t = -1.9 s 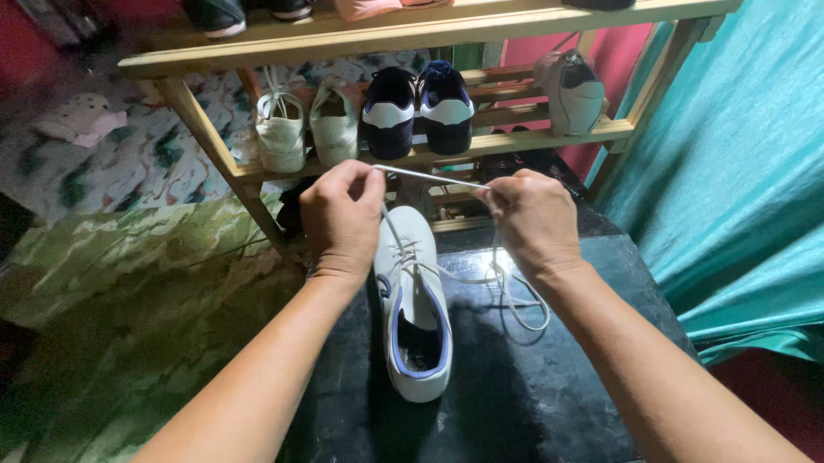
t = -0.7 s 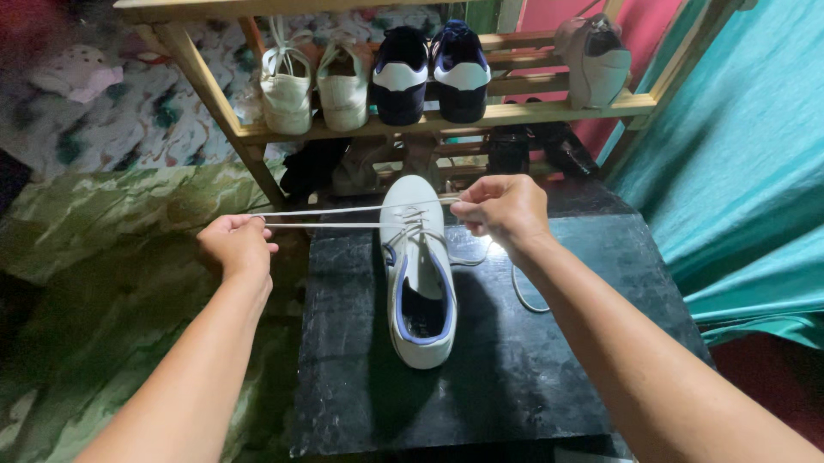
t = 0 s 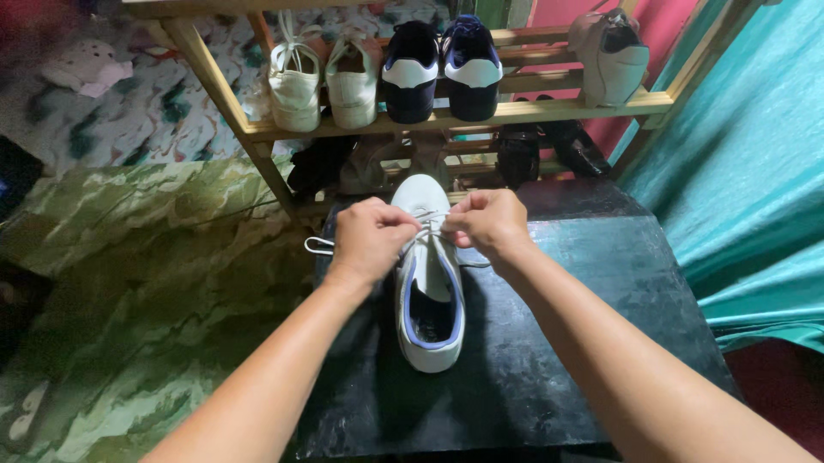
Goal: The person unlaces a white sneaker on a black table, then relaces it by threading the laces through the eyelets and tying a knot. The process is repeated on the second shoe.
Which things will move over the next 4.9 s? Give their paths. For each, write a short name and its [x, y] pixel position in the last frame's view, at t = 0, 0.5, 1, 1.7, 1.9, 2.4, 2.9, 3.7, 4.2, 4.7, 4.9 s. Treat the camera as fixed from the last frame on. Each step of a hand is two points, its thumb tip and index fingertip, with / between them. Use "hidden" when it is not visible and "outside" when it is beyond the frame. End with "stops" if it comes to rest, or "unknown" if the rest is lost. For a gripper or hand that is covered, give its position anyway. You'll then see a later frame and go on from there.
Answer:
white shoelace: [425, 228] [425, 228] [425, 221] [428, 229] [418, 232] [401, 236] [416, 237] [421, 232] [430, 237] [426, 234] [430, 230]
left hand: [409, 230]/[412, 223] [428, 243]/[428, 236] [425, 237]/[426, 236] [414, 234]/[412, 232] [353, 245]/[349, 241] [128, 344]/[117, 361] [348, 258]/[340, 243] [374, 257]/[373, 258] [375, 253]/[377, 251] [423, 266]/[406, 246] [412, 254]/[408, 237]
right hand: [445, 221]/[450, 219] [439, 232]/[446, 221] [432, 234]/[446, 224] [443, 235]/[445, 233] [443, 239]/[449, 238] [443, 233]/[452, 231] [434, 239]/[443, 239] [434, 237]/[442, 234] [461, 231]/[464, 230] [445, 256]/[442, 235] [461, 250]/[452, 236]

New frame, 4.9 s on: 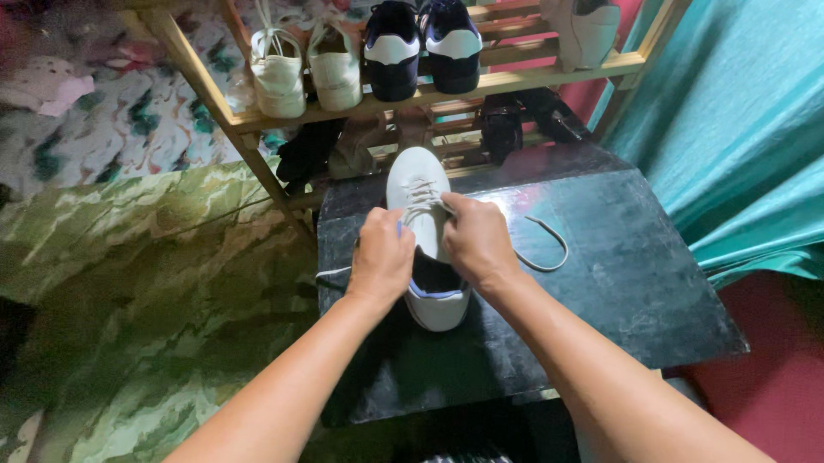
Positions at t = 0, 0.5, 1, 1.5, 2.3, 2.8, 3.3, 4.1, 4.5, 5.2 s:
white shoelace: [422, 201] [421, 201] [421, 200] [419, 202] [421, 198] [413, 179] [432, 165] [432, 173] [432, 176] [426, 182]
left hand: [407, 224]/[401, 210] [407, 229]/[405, 212] [403, 227]/[402, 206] [406, 229]/[403, 207] [406, 223]/[394, 218] [385, 191]/[381, 183] [353, 193]/[348, 184] [388, 203]/[385, 204] [401, 194]/[397, 196] [403, 210]/[398, 209]
right hand: [454, 217]/[444, 204] [450, 222]/[441, 198] [444, 220]/[436, 197] [439, 214]/[435, 208] [425, 212]/[436, 210] [415, 133]/[422, 133] [450, 41]/[444, 55] [470, 3]/[466, 14] [451, 24]/[448, 39] [428, 44]/[423, 49]

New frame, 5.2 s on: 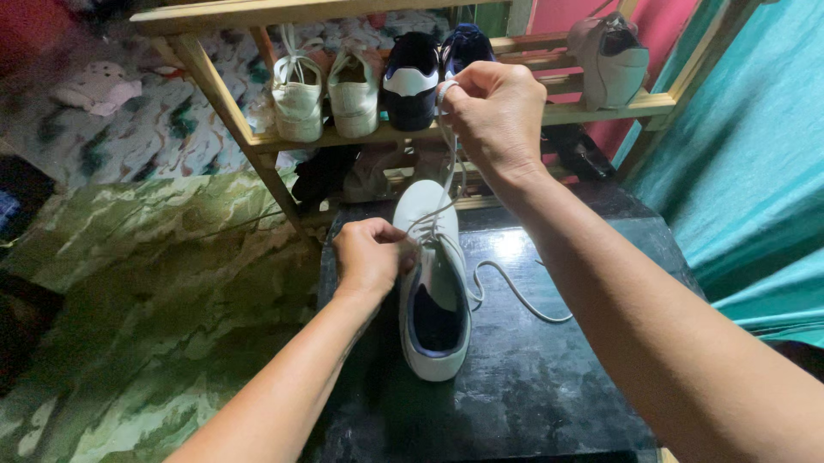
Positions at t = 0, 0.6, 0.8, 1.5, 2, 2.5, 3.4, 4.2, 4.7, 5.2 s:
white sneaker with blue lining: [431, 280] [432, 280] [433, 279] [431, 281] [430, 280] [429, 280] [432, 279] [413, 260] stops
white shoelace: [435, 219] [420, 232] [418, 230] [423, 230] [407, 239] [397, 244] [428, 238] [419, 219] [484, 246] [465, 264]
left hand: [412, 244]/[407, 242] [420, 245]/[410, 250] [417, 244]/[411, 248] [419, 243]/[412, 248] [324, 204]/[324, 213] [267, 251]/[268, 258] [423, 252]/[417, 239] [393, 244]/[380, 245] [393, 242]/[373, 236] [391, 223]/[383, 229]
right hand: [443, 84]/[438, 88] [438, 255]/[427, 248] [437, 257]/[425, 243] [430, 254]/[430, 250] [437, 261]/[430, 260] [432, 253]/[429, 249] [430, 251]/[435, 247] [459, 177]/[458, 186] [677, 244]/[671, 256] [575, 247]/[595, 233]

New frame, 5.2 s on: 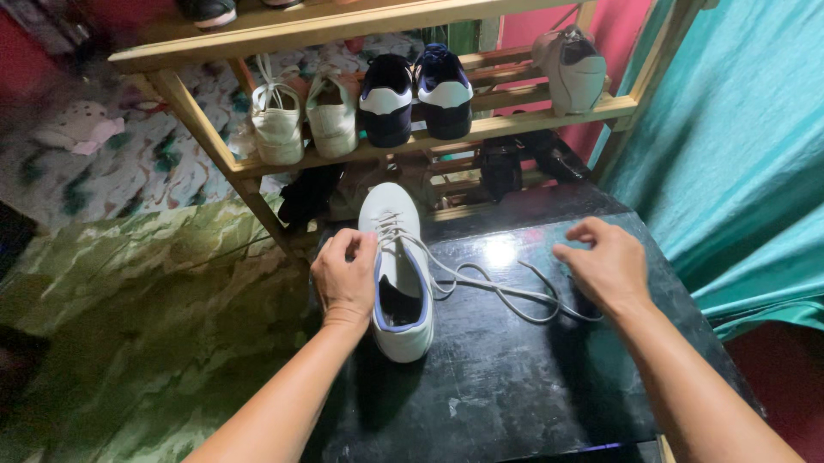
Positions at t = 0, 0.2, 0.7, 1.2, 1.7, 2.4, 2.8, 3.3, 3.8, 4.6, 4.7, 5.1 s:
white sneaker with blue lining: [397, 273] [396, 275] [398, 274] [403, 272] [403, 273] [403, 278] [407, 280] stops
white shoelace: [451, 273] [428, 258] [393, 234] [396, 229] [400, 227] [430, 269] [440, 277] [424, 254] [422, 230] [407, 232] [406, 234] [408, 241]
left hand: [375, 240]/[368, 246] [379, 241]/[374, 241] [376, 235]/[373, 237] [386, 230]/[386, 224] [395, 233]/[392, 229] [398, 257]/[388, 239] [395, 259]/[388, 256] [401, 261]/[390, 256] [411, 241]/[406, 220] [321, 195]/[324, 206] [316, 207]/[318, 215] [308, 221]/[311, 227]
right hand: [555, 246]/[572, 231] [442, 238]/[448, 226] [396, 246]/[394, 243] [396, 241]/[400, 240] [401, 238]/[410, 237] [473, 308]/[480, 315] [469, 281]/[474, 275] [430, 250]/[436, 247] [435, 206]/[437, 202] [501, 179]/[506, 169] [510, 176]/[518, 166] [511, 197]/[521, 185]

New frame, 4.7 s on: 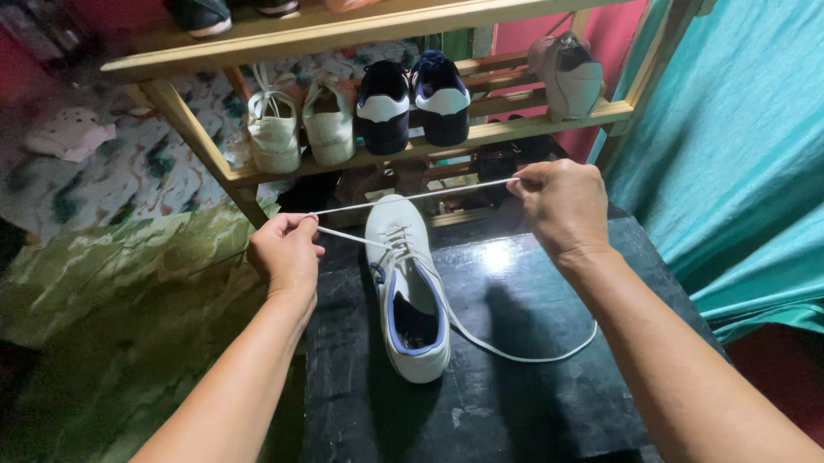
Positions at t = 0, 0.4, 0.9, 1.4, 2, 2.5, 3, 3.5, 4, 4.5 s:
left hand: [313, 214]/[315, 222] [305, 228]/[308, 234] [287, 256]/[290, 262] [295, 278]/[297, 285] [302, 285]/[299, 287] [380, 270]/[383, 265] [404, 266]/[403, 264] [401, 273]/[404, 259] [399, 266]/[405, 262] [365, 255]/[360, 254]
right hand: [509, 184]/[517, 174] [510, 204]/[520, 193] [437, 223]/[440, 219] [433, 241]/[433, 234] [421, 245]/[424, 238] [405, 266]/[417, 249] [412, 269]/[421, 253] [406, 258]/[417, 241] [403, 259]/[415, 250] [445, 210]/[451, 214]

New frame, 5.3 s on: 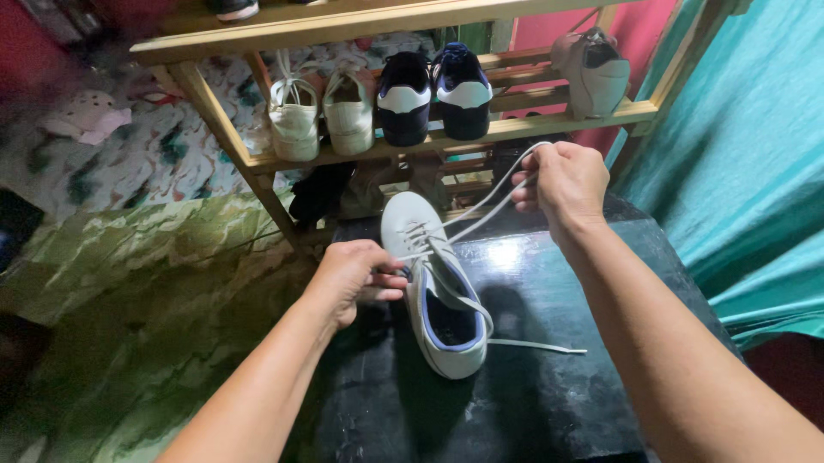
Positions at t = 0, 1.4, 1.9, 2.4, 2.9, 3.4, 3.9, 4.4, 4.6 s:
white sneaker with blue lining: [434, 286] [433, 278] [437, 276] [442, 275] [439, 276] [443, 280] [445, 261] stops
white shoelace: [445, 242] [398, 259] [422, 239] [425, 241] [416, 247] [428, 246] [441, 226] stops
left hand: [393, 258]/[393, 262] [242, 326]/[233, 334] [421, 267]/[409, 259] [385, 271]/[381, 275] [320, 285]/[318, 288] [438, 279]/[414, 247] [441, 256]/[427, 236] [445, 257]/[421, 265] [446, 259]/[422, 270]
right hand: [539, 153]/[528, 167] [441, 193]/[443, 203] [448, 194]/[449, 203] [453, 202]/[454, 205] [460, 207]/[453, 204] [460, 220]/[455, 208] [461, 251]/[467, 229] [464, 251]/[470, 233] [465, 251]/[471, 235]

